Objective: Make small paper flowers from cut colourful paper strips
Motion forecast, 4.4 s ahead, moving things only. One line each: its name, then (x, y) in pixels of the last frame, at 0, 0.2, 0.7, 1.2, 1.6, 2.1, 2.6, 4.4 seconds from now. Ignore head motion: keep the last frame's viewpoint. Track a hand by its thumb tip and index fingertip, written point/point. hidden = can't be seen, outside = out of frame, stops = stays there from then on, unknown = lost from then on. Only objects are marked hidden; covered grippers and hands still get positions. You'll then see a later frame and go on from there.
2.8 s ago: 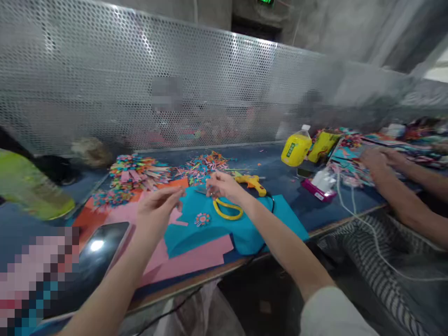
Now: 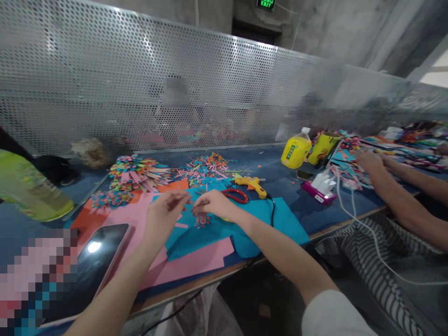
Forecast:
left hand: (189, 198)/(187, 195) (189, 198)/(188, 196) (191, 204)/(193, 198) (194, 207)/(195, 195) (197, 205)/(195, 195) (199, 211)/(199, 206) (190, 215)/(192, 202) (184, 219)/(192, 206)
right hand: (194, 211)/(194, 213) (195, 207)/(193, 209) (197, 208)/(193, 207) (201, 206)/(194, 207) (205, 177)/(207, 183) (224, 144)/(224, 143) (218, 151)/(216, 140) (203, 211)/(200, 211)

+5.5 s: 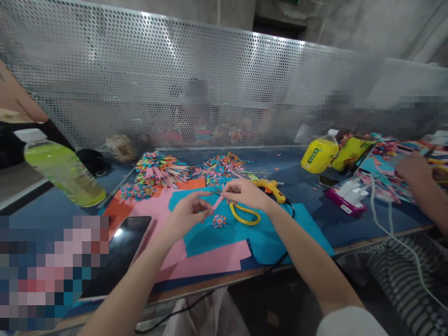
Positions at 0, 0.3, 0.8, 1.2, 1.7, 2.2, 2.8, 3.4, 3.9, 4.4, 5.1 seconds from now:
red and yellow handled scissors: (242, 208) (242, 208) (242, 208) (240, 202) (236, 189) (234, 195) (235, 194) (236, 195) (238, 199) (241, 202) (241, 202)
yellow hot glue gun: (270, 188) (270, 188) (270, 188) (270, 188) (270, 188) (270, 188) (270, 188) (270, 188) (270, 188) (270, 188) (270, 164)
short pink paper strip: (218, 203) (219, 198) (211, 193) (209, 190) (193, 177) (196, 185) (198, 184) (200, 184) (196, 186) (200, 188) (223, 188)
left hand: (214, 211)/(212, 196) (213, 206)/(213, 193) (210, 201)/(206, 192) (207, 198)/(203, 193) (191, 187)/(187, 183) (197, 188)/(192, 184) (199, 188)/(194, 185) (199, 189)/(194, 185) (198, 190)/(191, 185) (201, 193)/(200, 190) (224, 192)/(222, 192)
right hand: (222, 195)/(225, 198) (225, 192)/(225, 196) (241, 205)/(243, 197) (246, 211)/(243, 197) (233, 191)/(242, 183) (229, 201)/(235, 195) (228, 200)/(237, 197) (227, 201)/(236, 198) (233, 199)/(242, 195) (243, 192)/(251, 187) (264, 171)/(273, 170)

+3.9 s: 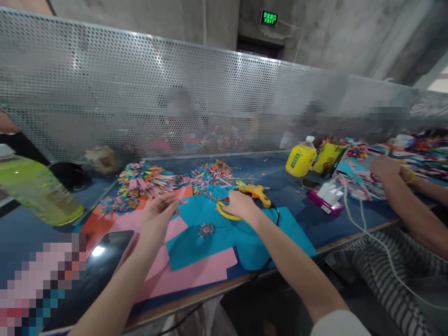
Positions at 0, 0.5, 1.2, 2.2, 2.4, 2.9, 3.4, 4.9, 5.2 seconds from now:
small multicoloured paper flower: (206, 231) (206, 231) (206, 231) (206, 231) (206, 231) (206, 231) (206, 231) (214, 195) (215, 193)
yellow hot glue gun: (254, 192) (254, 192) (252, 170) (225, 170) (226, 171) (226, 171) (225, 171) (248, 189) (248, 189)
short pink paper strip: (181, 194) (185, 196) (208, 195) (200, 190) (201, 191) (201, 190) (200, 190) (200, 192) (206, 196)
left hand: (182, 198)/(177, 194) (187, 201)/(185, 198) (210, 199)/(208, 199) (202, 195)/(201, 196) (201, 195)/(201, 195) (202, 195)/(201, 195) (201, 194)/(200, 195) (199, 193)/(200, 193) (207, 198)/(208, 197)
right hand: (220, 206)/(229, 200) (230, 198)/(238, 192) (250, 176)/(258, 175) (232, 182)/(236, 169) (232, 182)/(236, 169) (233, 182)/(235, 170) (233, 182)/(236, 169) (216, 199)/(219, 196) (220, 191)/(224, 190)

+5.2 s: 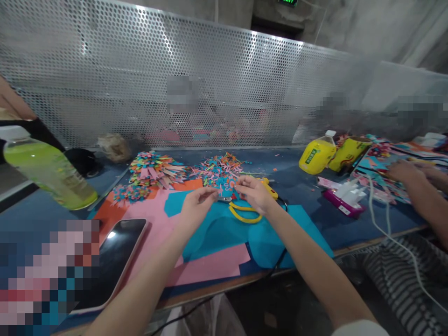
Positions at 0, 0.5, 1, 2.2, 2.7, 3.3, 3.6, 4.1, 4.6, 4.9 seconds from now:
small multicoloured paper flower: (228, 188) (226, 187) (225, 188) (226, 187) (226, 188) (228, 184) (217, 199) stops
left hand: (220, 193)/(221, 192) (220, 194)/(219, 193) (222, 195)/(221, 194) (222, 196)/(218, 181) (220, 198)/(218, 180) (217, 196)/(214, 182) (214, 188)/(218, 186) (221, 192)/(218, 185) stops
right hand: (234, 187)/(237, 186) (232, 189)/(234, 191) (230, 191)/(234, 193) (230, 193)/(235, 193) (231, 192)/(235, 193) (235, 187)/(239, 188) (236, 199)/(233, 198) (232, 208)/(231, 207) (233, 211)/(227, 213) (233, 212)/(229, 214)

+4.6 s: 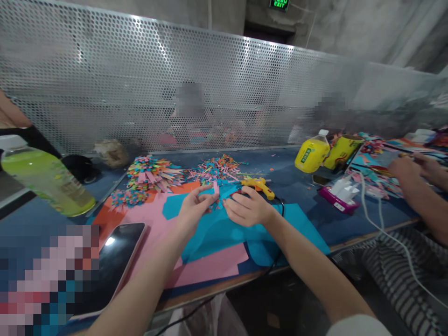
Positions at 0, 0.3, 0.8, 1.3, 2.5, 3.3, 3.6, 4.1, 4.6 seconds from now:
yellow hot glue gun: (259, 186) (259, 186) (259, 186) (255, 184) (235, 170) (234, 170) (236, 169) (234, 171) (254, 180)
short pink paper strip: (216, 188) (216, 190) (212, 187) (210, 186) (210, 184) (211, 187) (210, 185) (207, 184) (211, 187)
right hand: (230, 211)/(225, 214) (230, 212)/(226, 215) (233, 201)/(225, 199) (251, 189)/(264, 184) (244, 182)/(247, 171) (244, 182)/(246, 171) (247, 181)/(247, 170) (246, 184)/(244, 173) (255, 183)/(262, 179)

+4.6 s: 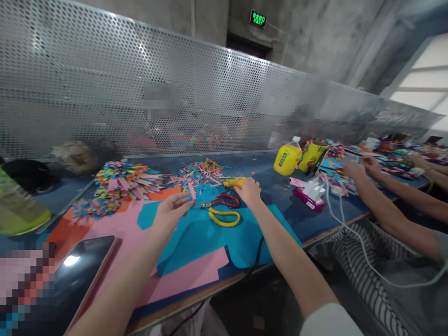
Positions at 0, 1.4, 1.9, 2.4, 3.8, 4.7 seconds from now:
short pink paper strip: (192, 191) (204, 202) (206, 204) (206, 200) (208, 204) (208, 205)
left hand: (197, 200)/(192, 194) (203, 206)/(203, 201) (205, 208)/(205, 203) (203, 208)/(203, 203) (206, 210)/(206, 204) (208, 209)/(206, 204)
right hand: (238, 185)/(244, 182) (208, 200)/(207, 195) (209, 206)/(209, 198) (211, 193)/(208, 197) (208, 202)/(212, 202) (208, 203)/(214, 201)

